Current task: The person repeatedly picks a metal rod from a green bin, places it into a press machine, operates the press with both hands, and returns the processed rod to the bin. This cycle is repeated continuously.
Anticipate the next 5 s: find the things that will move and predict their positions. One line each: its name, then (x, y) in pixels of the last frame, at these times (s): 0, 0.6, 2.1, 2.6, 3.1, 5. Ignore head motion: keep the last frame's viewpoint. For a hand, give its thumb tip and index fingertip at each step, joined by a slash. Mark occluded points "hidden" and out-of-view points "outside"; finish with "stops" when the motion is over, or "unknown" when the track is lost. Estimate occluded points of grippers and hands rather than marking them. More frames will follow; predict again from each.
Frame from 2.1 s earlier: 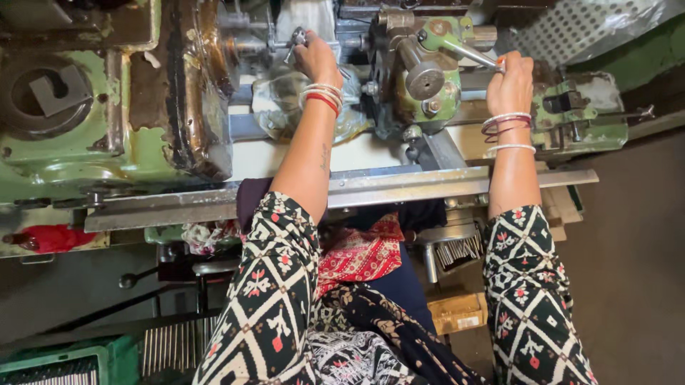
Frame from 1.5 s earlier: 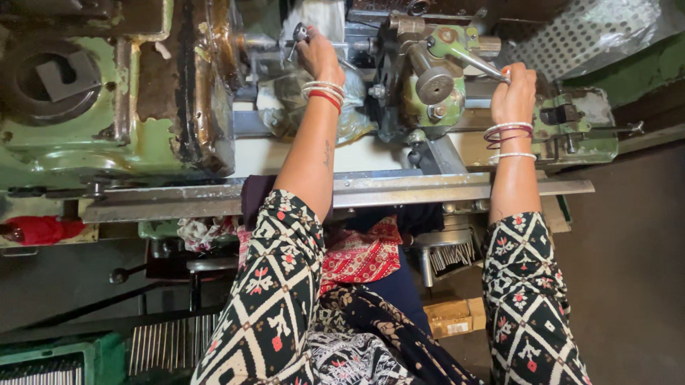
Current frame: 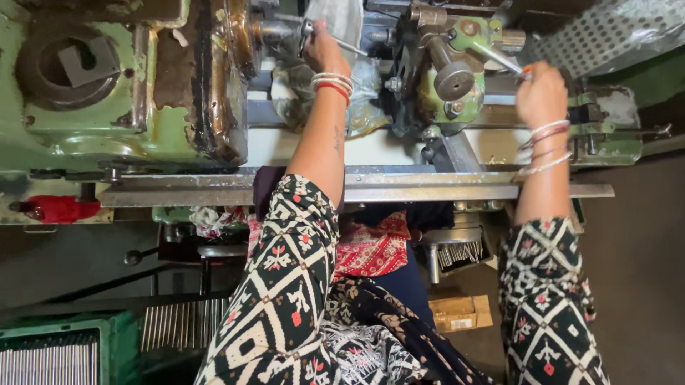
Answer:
steel lever with black knob: (496, 57) (505, 56) (510, 54) (493, 68) (514, 50) (514, 50)
steel rod: (345, 45) (335, 35) (343, 34) (332, 36) (337, 35) hidden
round metal clamp collar: (306, 28) (301, 32) (305, 30) (295, 32) (289, 33) hidden
right hand: (523, 81)/(522, 74) (535, 68)/(530, 67) (539, 68)/(533, 67) (517, 94)/(520, 82) (655, 157)/(663, 144) (238, 237)/(238, 244)

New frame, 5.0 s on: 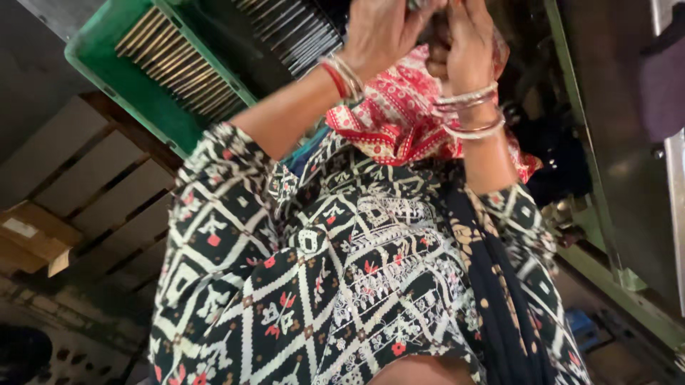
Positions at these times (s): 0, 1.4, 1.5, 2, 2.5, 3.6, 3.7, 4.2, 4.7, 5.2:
round metal clamp collar: (417, 4) (486, 32) (485, 34) (469, 36) (482, 45) (513, 67) (526, 66) (478, 55) outside (677, 43)
left hand: (439, 9)/outside (198, 80)/(192, 76) (222, 94)/(218, 96) (233, 104)/(233, 103) outside (532, 96)/(555, 64) (537, 82)/(534, 61) (497, 65)/(472, 45) outside outside
right hand: (453, 6)/(442, 13) (492, 52)/(490, 50) (493, 52)/(489, 53) (477, 57)/(477, 59) (442, 47)/(435, 53) (514, 65)/(499, 62) (505, 62)/(496, 54) (480, 68)/(457, 66) (507, 141)/(498, 139) (684, 206)/(677, 206)

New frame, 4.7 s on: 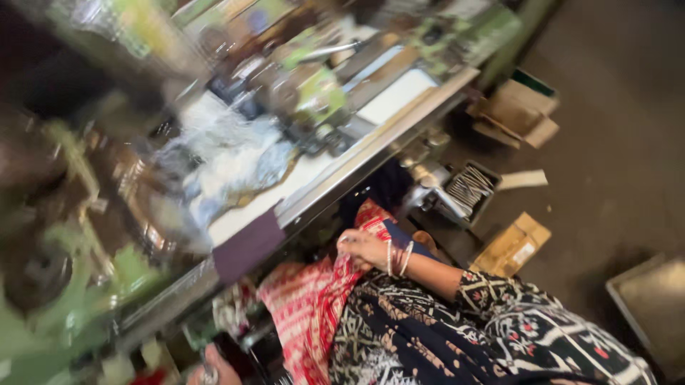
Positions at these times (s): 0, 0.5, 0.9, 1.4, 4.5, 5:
steel lever with black knob: (332, 50) (332, 50) (327, 44) (335, 46) (347, 37) (346, 48)
steel rod: hidden (216, 262) (225, 124) (241, 132) hidden hidden
round metal clamp collar: (210, 374) (214, 291) (179, 114) (198, 134) hidden hidden
small hex key: hidden (348, 152) (350, 22) hidden hidden hidden
left hand: (212, 342)/(215, 367) (217, 250)/(209, 280) (173, 87)/(187, 94) (185, 119)/(204, 127) unknown
right hand: (339, 247)/(340, 250) (344, 158)/(345, 161) (354, 16)/(345, 9) (358, 37)/(352, 31) (372, 29)/(370, 31) (374, 54)/(368, 45)

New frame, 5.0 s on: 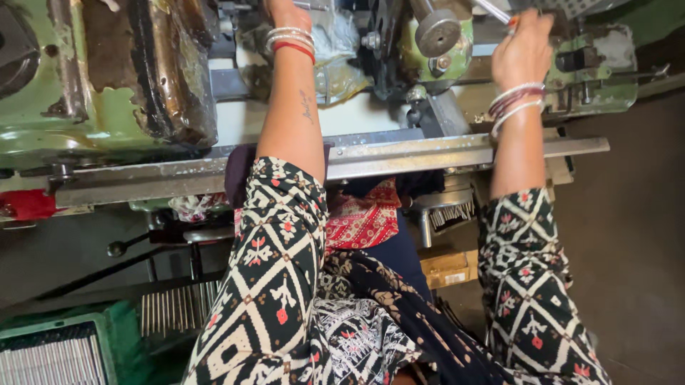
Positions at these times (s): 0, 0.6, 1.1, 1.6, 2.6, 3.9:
steel lever with black knob: (491, 9) (504, 17) stops
round metal clamp collar: hidden hidden (220, 13) (15, 320) (137, 311) (235, 227)
right hand: (513, 40)/(515, 24) (662, 132)/(658, 123) (532, 152)/(532, 138) (393, 195)/(390, 187) (152, 294)/(155, 304) (252, 226)/(254, 228)

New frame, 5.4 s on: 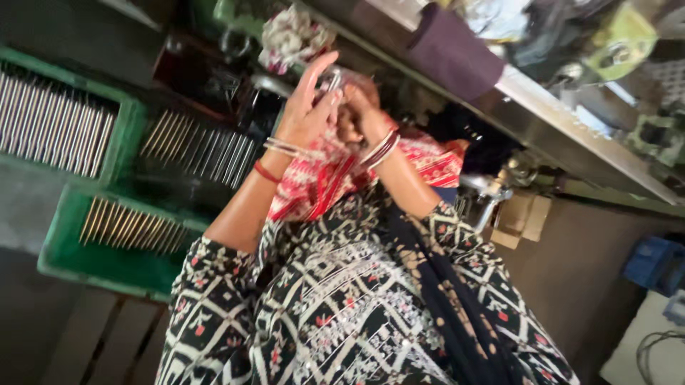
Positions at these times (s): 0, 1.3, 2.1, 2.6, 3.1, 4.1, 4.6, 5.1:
steel lever with black knob: hidden outside outside outside (663, 27) (656, 39) (656, 40) (656, 47)
steel rod: hidden (301, 103) (252, 48) outside outside outside stops
round metal clamp collar: (332, 81) (341, 148) (229, 71) outside outside outside outside outside
small hex key: hidden hidden (479, 139) outside outside (652, 74) stops
left hand: (331, 94)/(331, 56) (366, 147)/(353, 140) (267, 51)/(242, 77) outside outside outside outside outside
right hand: (352, 89)/(345, 109) (350, 127)/(344, 155) (477, 140)/(466, 142) outside (667, 60)/(674, 54) (656, 76)/(666, 66) (656, 81)/(666, 68) (666, 75)/(671, 66)

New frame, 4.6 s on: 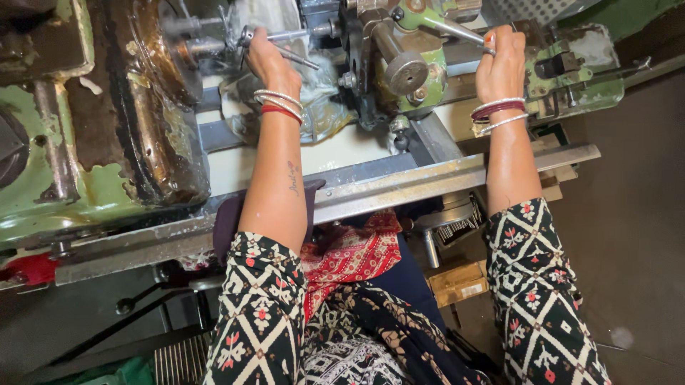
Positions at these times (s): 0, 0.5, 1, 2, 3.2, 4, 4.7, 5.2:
steel rod: (286, 35) (286, 35) (286, 35) (282, 67) (281, 57) hidden hidden hidden
steel rod: (294, 57) (294, 56) (293, 53) (272, 44) (274, 34) (267, 32) (267, 32) hidden
round metal clamp collar: (247, 37) (243, 36) (248, 37) (242, 40) (230, 38) (232, 33) hidden hidden
round metal clamp collar: (231, 44) (231, 44) hidden hidden hidden hidden (105, 339) (163, 350)
small hex key: (489, 50) (490, 50) (492, 44) (499, 27) hidden hidden hidden hidden
left hand: (251, 17)/(266, 27) (251, 16)/(263, 25) (254, 14)/(266, 24) (232, 12)/(243, 14) (219, 6)/(238, 5) (319, 43)/(306, 37) (117, 310)/(95, 325) (184, 334)/(158, 339)
right hand: (495, 52)/(491, 39) (498, 44)/(494, 36) (499, 45)/(494, 39) (499, 30)/(497, 25) (479, 64)/(480, 52) (532, 161)/(524, 150) (321, 243)/(320, 240) (197, 292)/(202, 293)

